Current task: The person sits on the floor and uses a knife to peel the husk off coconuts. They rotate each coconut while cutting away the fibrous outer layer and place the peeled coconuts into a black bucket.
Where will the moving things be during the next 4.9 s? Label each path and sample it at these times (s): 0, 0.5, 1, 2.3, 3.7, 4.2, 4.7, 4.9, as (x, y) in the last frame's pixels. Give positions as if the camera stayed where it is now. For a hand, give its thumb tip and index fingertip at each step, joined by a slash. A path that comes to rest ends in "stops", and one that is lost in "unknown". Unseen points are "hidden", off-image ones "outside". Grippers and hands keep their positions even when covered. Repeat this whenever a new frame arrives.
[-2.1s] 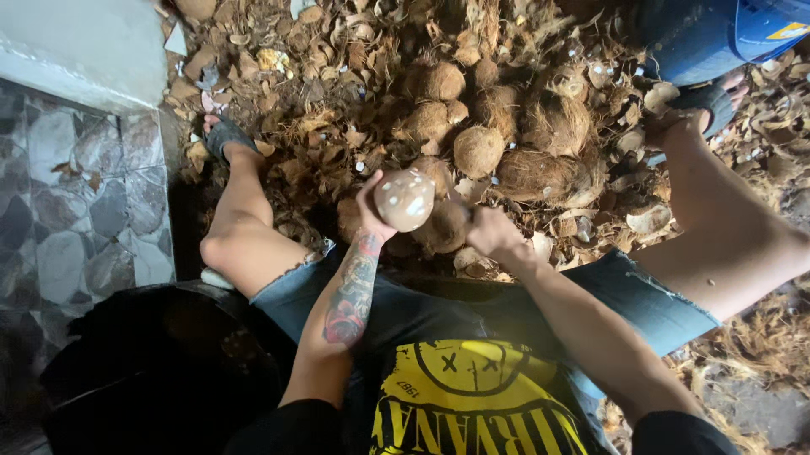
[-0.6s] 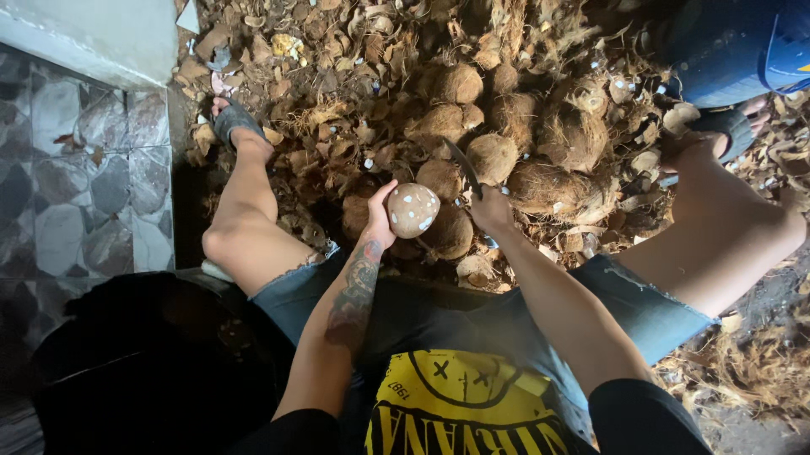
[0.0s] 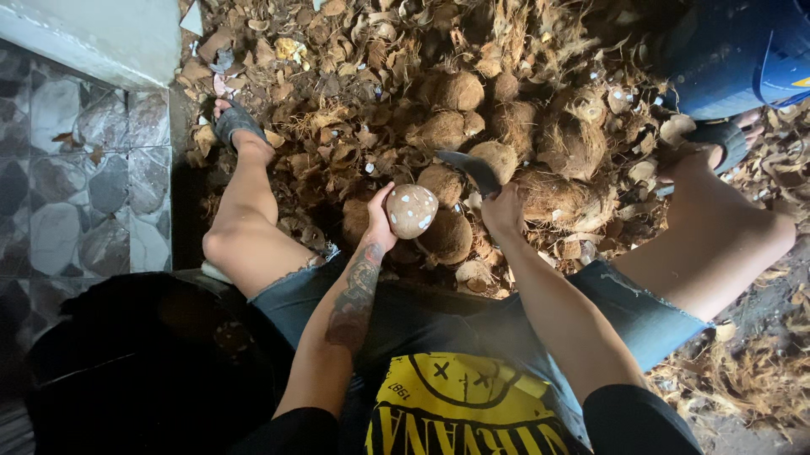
smooth peeled coconut with white spots: (411, 211) (413, 204) (328, 199) (191, 272) hidden hidden hidden hidden
curved knife: (482, 176) (484, 197) (484, 197) (484, 197) (484, 197) (517, 129) (510, 142) (516, 140)
brown fibrous coconut: (359, 220) (359, 220) (359, 220) (359, 220) (359, 220) (359, 220) (400, 175) (406, 168)
left hand: (396, 184)/(401, 186) (382, 177)/(406, 186) (193, 205)/(280, 189) (98, 307)/(182, 271) (332, 109)/(367, 119) (413, 128)/(405, 137) (416, 172)/(375, 164) (429, 172)/(386, 164)
right hand: (489, 194)/(499, 191) (443, 189)/(437, 185) (345, 169)/(350, 178) (169, 254)/(201, 246) (494, 74)/(491, 78) (513, 159)/(527, 154) (510, 166)/(526, 155) (512, 163)/(524, 145)

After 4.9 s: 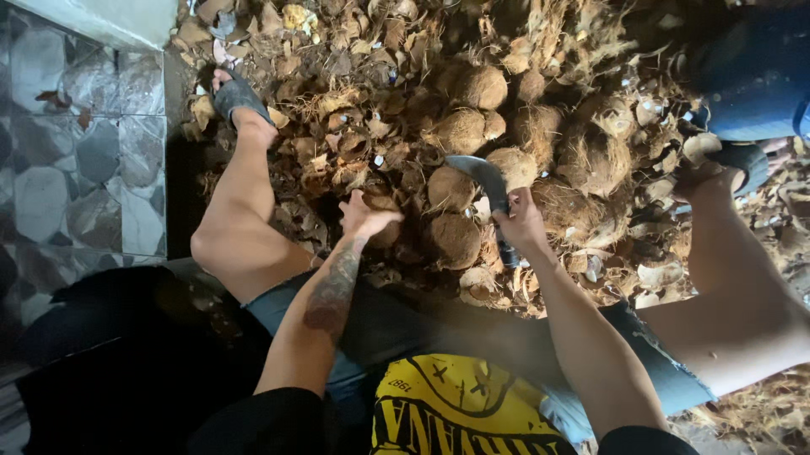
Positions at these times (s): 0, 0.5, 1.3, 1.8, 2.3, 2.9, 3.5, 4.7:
curved knife: (496, 195) (544, 201) (530, 202) (533, 208) (505, 217) (482, 229) (495, 224) (484, 231)
brown fibrous coconut: (378, 220) (425, 190) (434, 194) (436, 200) (438, 200) (439, 201) (438, 196) (438, 205)
left hand: (405, 218)/(364, 199) (456, 194)/(422, 167) (457, 191)/(433, 170) (463, 176)/(440, 180) (440, 162)/(426, 175) (433, 171)/(417, 186) (436, 177)/(429, 178) (430, 169)/(424, 184)
right hand: (489, 217)/(504, 199) (517, 217)/(524, 202) (510, 225)/(515, 213) (513, 225)/(515, 215) (485, 245)/(480, 246) (475, 247)/(473, 256) (481, 247)/(477, 262) (480, 255)/(479, 267)

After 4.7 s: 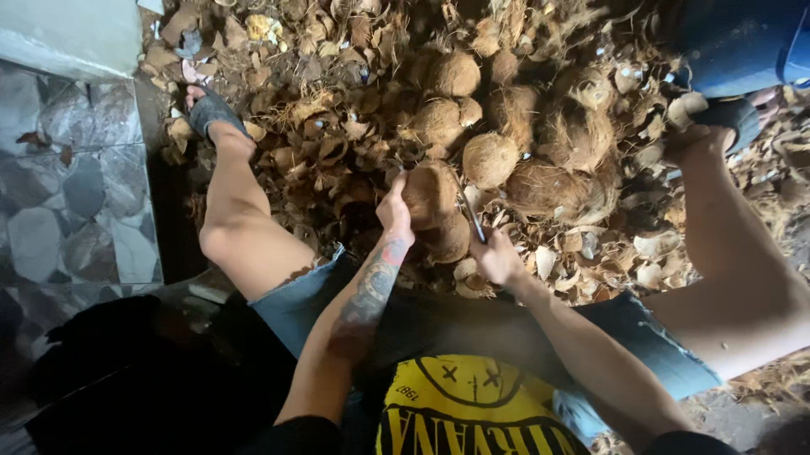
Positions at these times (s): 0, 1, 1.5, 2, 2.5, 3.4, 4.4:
curved knife: (475, 221) (473, 220) (475, 228) (485, 249) (466, 232) (462, 229) (464, 219)
right hand: (475, 245)/(476, 257) (470, 249)/(474, 260) (470, 259)/(475, 263) (474, 273)/(473, 277) (466, 271)/(465, 273) (463, 257)/(469, 260) (464, 263)/(463, 265)

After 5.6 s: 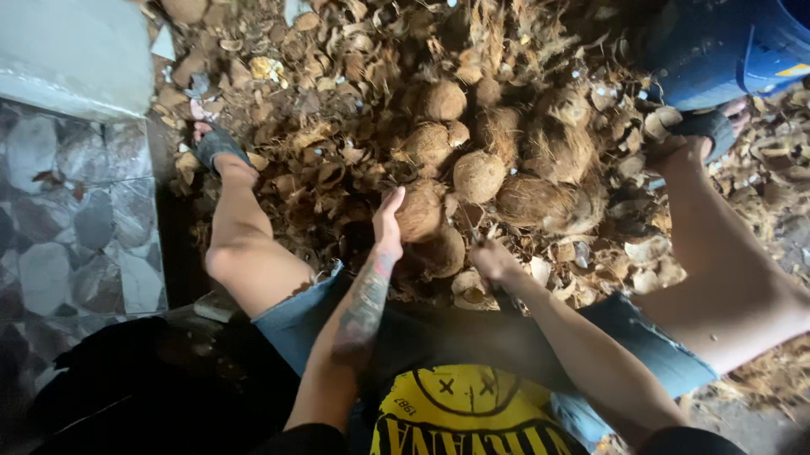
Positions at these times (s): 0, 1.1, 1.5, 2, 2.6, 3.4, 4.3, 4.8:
curved knife: (476, 240) (467, 228) (466, 237) (467, 241) (466, 224) (458, 228) (468, 225) (479, 247)
left hand: (406, 187)/(403, 185) (410, 194)/(402, 193) (406, 190)/(404, 193) (401, 187)/(403, 191) (403, 187)/(401, 193) (405, 190)/(403, 191) (403, 182)/(387, 188) (412, 186)/(394, 185)
right hand: (473, 257)/(478, 277) (467, 261)/(472, 273) (473, 268)/(475, 267) (469, 268)/(469, 273) (464, 258)/(471, 263) (465, 263)/(465, 267) (468, 254)/(472, 267) (473, 267)/(475, 281)

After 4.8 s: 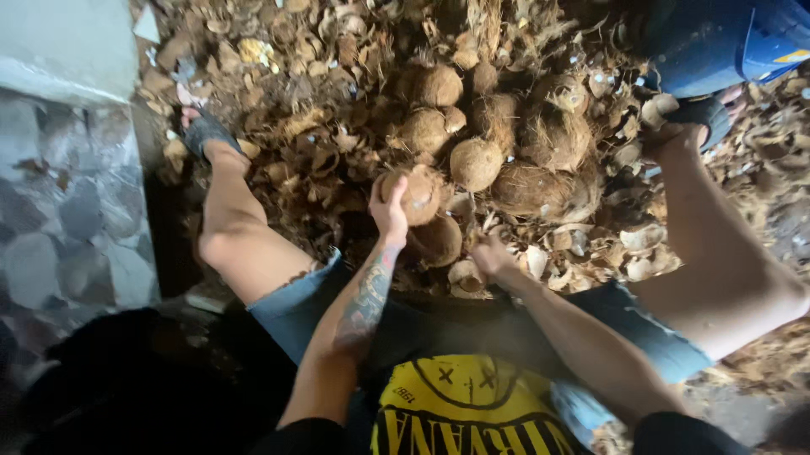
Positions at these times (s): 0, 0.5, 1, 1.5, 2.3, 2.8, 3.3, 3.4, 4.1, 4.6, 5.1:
curved knife: (476, 235) (465, 232) (472, 210) (484, 246) (442, 226) (450, 253) (458, 208) (458, 213) (469, 210) (474, 235) (473, 215)
left hand: (408, 174)/(389, 173) (405, 172)/(396, 171) (405, 177)/(399, 175) (404, 173)/(402, 171) (404, 164)/(402, 166) (396, 160)/(392, 168) (394, 167)/(398, 174) (394, 165)/(399, 175) (405, 174)/(396, 173) (404, 178)/(402, 173) (398, 181)/(398, 179)
right hand: (469, 256)/(472, 270) (465, 272)/(461, 263) (472, 243)/(477, 249) (475, 275)/(467, 267) (460, 265)/(467, 251) (460, 272)/(456, 262) (464, 247)/(468, 254) (465, 252)/(463, 254) (465, 236)/(469, 252) (475, 260)/(473, 254) (471, 249)/(470, 257)

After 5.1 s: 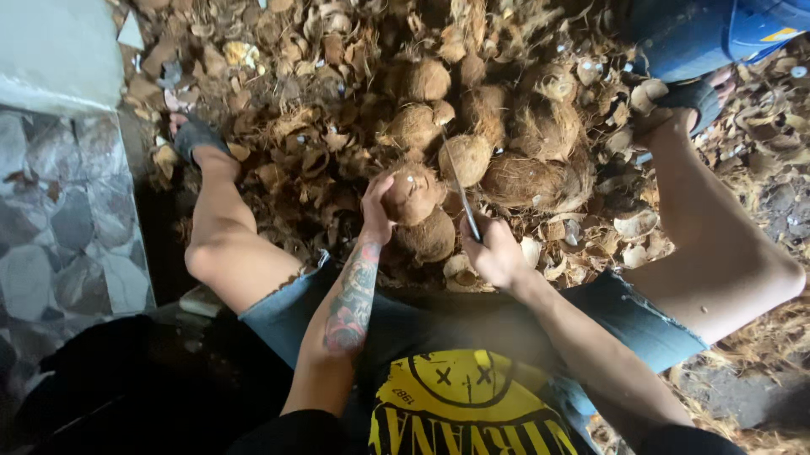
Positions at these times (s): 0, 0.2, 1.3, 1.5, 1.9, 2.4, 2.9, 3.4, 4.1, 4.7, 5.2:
curved knife: (466, 206) (485, 226) (461, 203) (461, 204) (437, 222) (440, 218) (494, 175) (469, 190) (451, 196) (460, 200) (452, 218)
left hand: (390, 176)/(391, 174) (390, 176)/(390, 170) (382, 172)/(387, 170) (384, 171)/(389, 172) (387, 177)/(389, 174) (402, 164)/(378, 172) (395, 174)/(387, 173) (385, 168)/(391, 172) (389, 174)/(389, 176) (391, 170)/(390, 172) (413, 165)/(402, 171)
right hand: (465, 241)/(464, 249) (468, 264)/(458, 243) (458, 232)/(463, 248) (461, 242)/(463, 252) (447, 263)/(450, 260) (439, 257)/(444, 258) (471, 215)/(473, 210) (461, 224)/(459, 237) (454, 234)/(457, 243) (456, 238)/(460, 239) (462, 257)/(459, 257)

